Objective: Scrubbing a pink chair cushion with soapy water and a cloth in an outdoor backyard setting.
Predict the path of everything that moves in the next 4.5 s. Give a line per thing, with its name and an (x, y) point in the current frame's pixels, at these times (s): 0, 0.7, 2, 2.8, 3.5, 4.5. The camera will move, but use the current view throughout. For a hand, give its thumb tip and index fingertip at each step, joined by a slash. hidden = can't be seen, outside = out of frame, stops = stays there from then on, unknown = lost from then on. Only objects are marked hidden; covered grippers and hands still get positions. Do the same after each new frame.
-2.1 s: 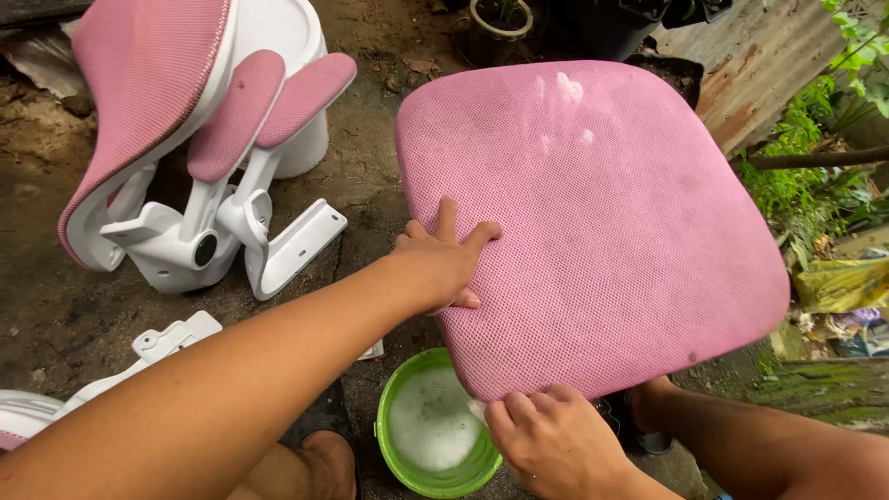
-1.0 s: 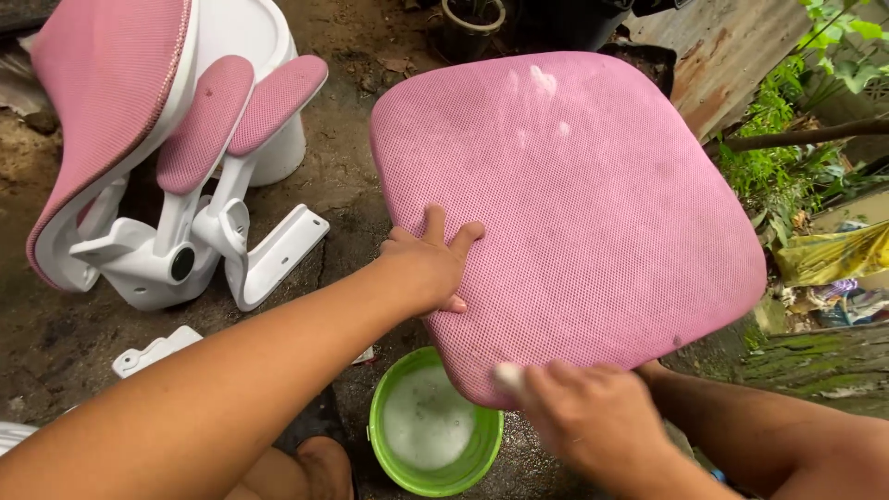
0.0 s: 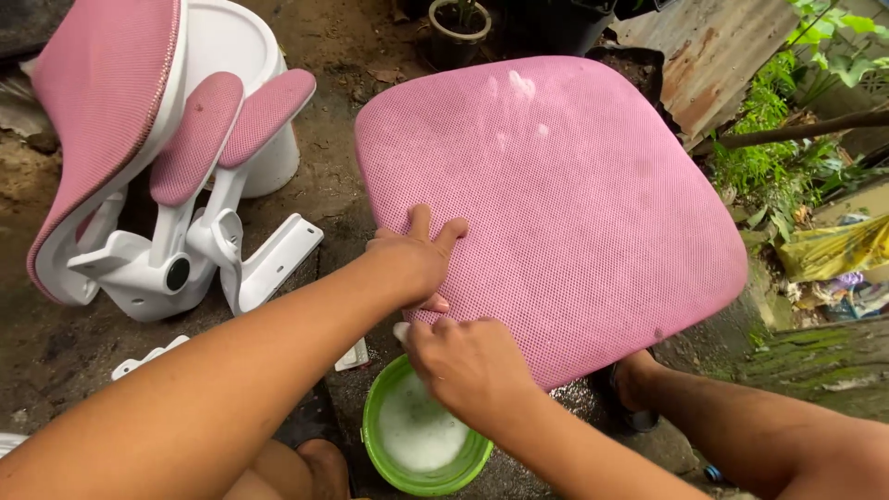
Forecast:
pink mesh seat cushion: (546, 222) (545, 221) (543, 220) (540, 229) (542, 247) (546, 241)
white scrubbing cloth: (403, 333) (491, 366) (483, 341) (450, 220) (556, 319) (477, 367)
left hand: (434, 316)/(465, 225) (439, 316)/(463, 225) (408, 263)/(450, 245) (416, 283)/(428, 208) (420, 303)/(419, 191) (424, 306)/(412, 186)
right hand: (424, 351)/(437, 346) (497, 384)/(513, 375) (482, 360)/(484, 336) (438, 223)/(467, 237) (550, 341)/(559, 326) (477, 376)/(506, 370)

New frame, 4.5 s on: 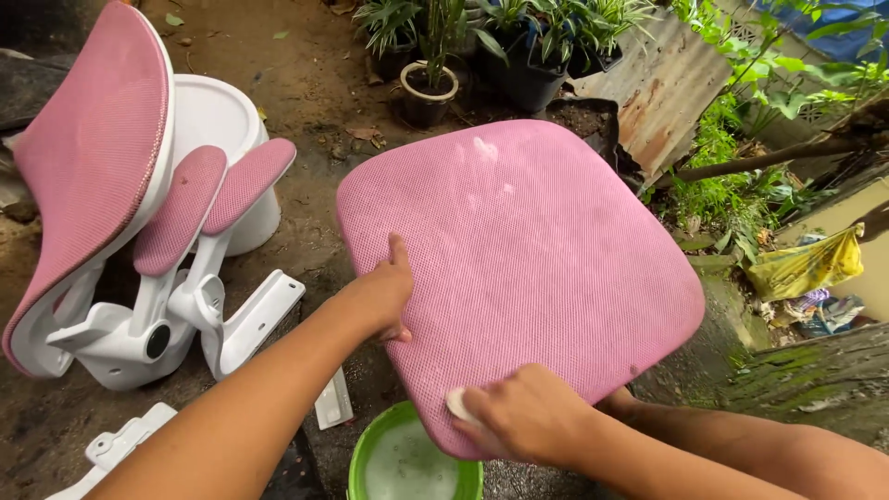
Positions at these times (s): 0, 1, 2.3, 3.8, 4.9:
pink mesh seat cushion: (517, 278) (512, 269) (501, 264) (497, 265) (495, 270)
white scrubbing cloth: (460, 404) (522, 345) (404, 417) (454, 356) (676, 282)
left hand: (406, 349)/(389, 235) (405, 352)/(399, 228) (392, 355)/(391, 230) (388, 333)/(390, 231) (403, 355)/(400, 244)
right hand: (459, 413)/(488, 405) (517, 354)/(541, 368) (592, 366)/(592, 391) (458, 390)/(463, 371) (675, 240)/(687, 266)

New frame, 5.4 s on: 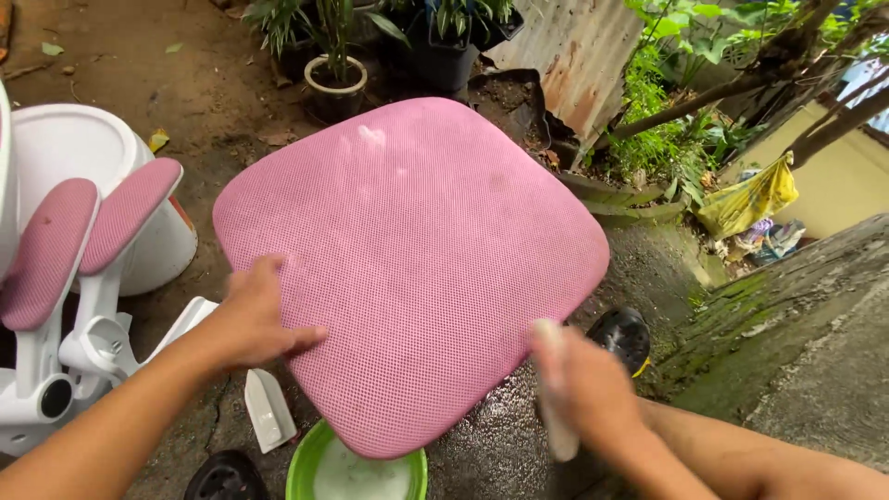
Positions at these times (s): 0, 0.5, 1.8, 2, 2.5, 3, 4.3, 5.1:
pink mesh seat cushion: (408, 271) (404, 277) (329, 278) (295, 291) (318, 295) (329, 301) (277, 392) (257, 367)
white scrubbing cloth: (554, 389) (550, 337) (506, 315) (474, 325) (456, 370) (436, 421) hidden outside
left hand: (322, 336)/(272, 255) (335, 350)/(343, 371) (205, 357)/(220, 329) (219, 380)/(234, 352) (307, 394)/(310, 379) (273, 450)/(229, 493) (370, 466)/(339, 419) (295, 498)/(246, 423)
right hand: (539, 341)/(547, 339) (579, 307)/(555, 300) (533, 253)/(516, 241) (492, 277)/(475, 270) (451, 285)/(423, 288) (439, 300)/(423, 296) (351, 422)/(346, 381) (248, 422)/(283, 378)

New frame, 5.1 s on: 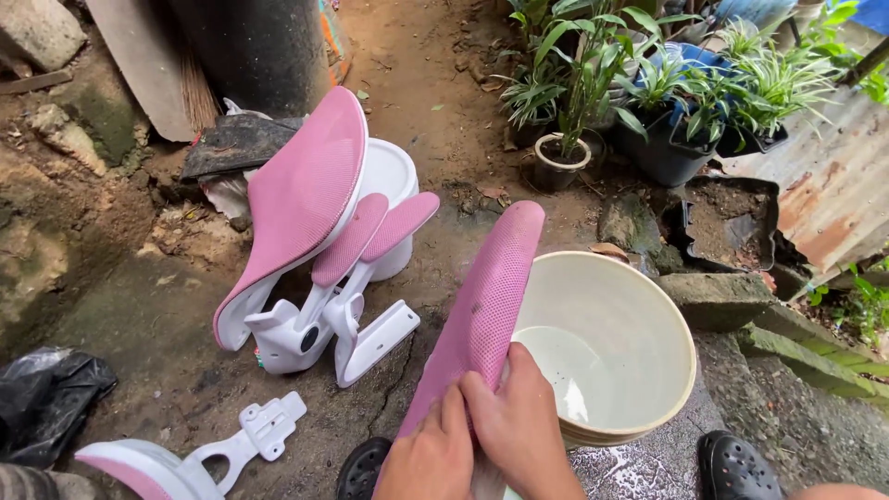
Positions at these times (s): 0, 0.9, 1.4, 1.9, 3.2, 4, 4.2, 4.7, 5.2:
pink mesh seat cushion: (475, 340) (433, 344) (445, 326) (399, 314) (434, 312) (405, 306) (418, 290) (398, 297) (404, 313)
white scrubbing cloth: (486, 479) (484, 431) hidden hidden (462, 215) (407, 292) (492, 240) (445, 223) (340, 399)
left hand: (464, 453)/(447, 379) (407, 431)/(390, 336) (422, 449)/(395, 340) (396, 361)/(360, 316) (416, 406)/(388, 351) (388, 379)/(369, 347) (396, 366)/(381, 345) (383, 362)/(357, 348) (371, 465)/(355, 403)
right hand: (474, 375)/(495, 355) (481, 433)/(489, 422) unknown

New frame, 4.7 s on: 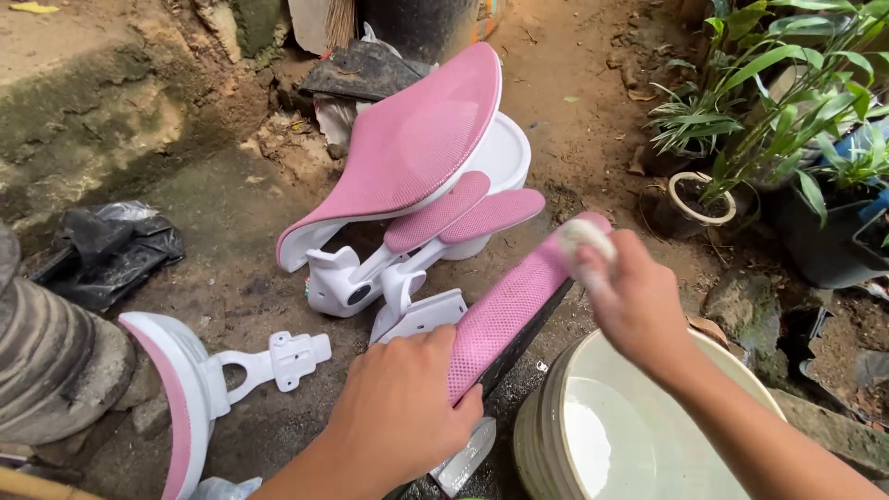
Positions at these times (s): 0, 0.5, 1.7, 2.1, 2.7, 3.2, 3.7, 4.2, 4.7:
pink mesh seat cushion: (511, 319) (512, 342) (482, 346) (478, 355) (514, 368) (513, 362) (545, 367) (514, 413) (510, 429)
white scrubbing cloth: (585, 247) (409, 411) (347, 414) (351, 436) (388, 443) (381, 443) (439, 385) (592, 274) (576, 310)
left hand: (470, 390)/(443, 357) outside/(419, 417) (419, 491)/(401, 431) (421, 488)/(404, 409) outside/(415, 452) outside/(424, 433) outside/(444, 440) outside/(458, 429) outside/(451, 432)
right hand: (594, 249)/(606, 250) (440, 443)/(461, 423) (379, 450)/(411, 428) (395, 451)/(422, 436) (406, 457)/(437, 438) (398, 452)/(434, 427) (449, 410)/(479, 403) (575, 281)/(608, 305) (554, 319)/(590, 335)

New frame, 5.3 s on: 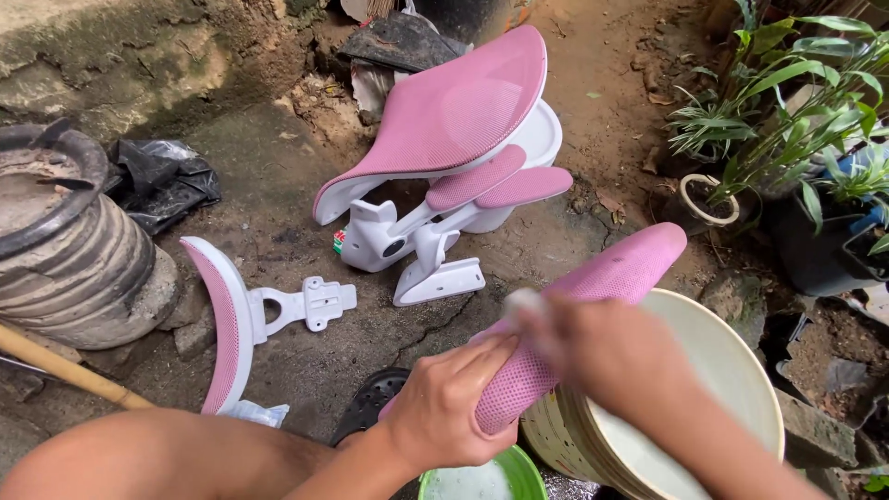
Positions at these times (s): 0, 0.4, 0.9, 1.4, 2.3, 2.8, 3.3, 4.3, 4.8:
pink mesh seat cushion: (556, 326) (549, 338) (534, 340) (517, 318) (505, 291) (512, 299) (538, 291) (561, 287) (564, 263)
white scrubbing cloth: (525, 307) (610, 265) (603, 258) (635, 250) (547, 374) (498, 443) (618, 179) (616, 235) (540, 262)
left hand: (508, 411)/(508, 346) (512, 412)/(508, 334) (477, 418)/(457, 360) (495, 365)/(479, 334) (494, 336)/(473, 263) (496, 346)/(473, 265) (525, 348)/(497, 290) (549, 341)/(529, 296) (525, 333)/(505, 306)
right hand: (518, 315)/(552, 330) (613, 265)/(636, 285) (608, 259)/(629, 274) (640, 237)/(640, 259) unknown

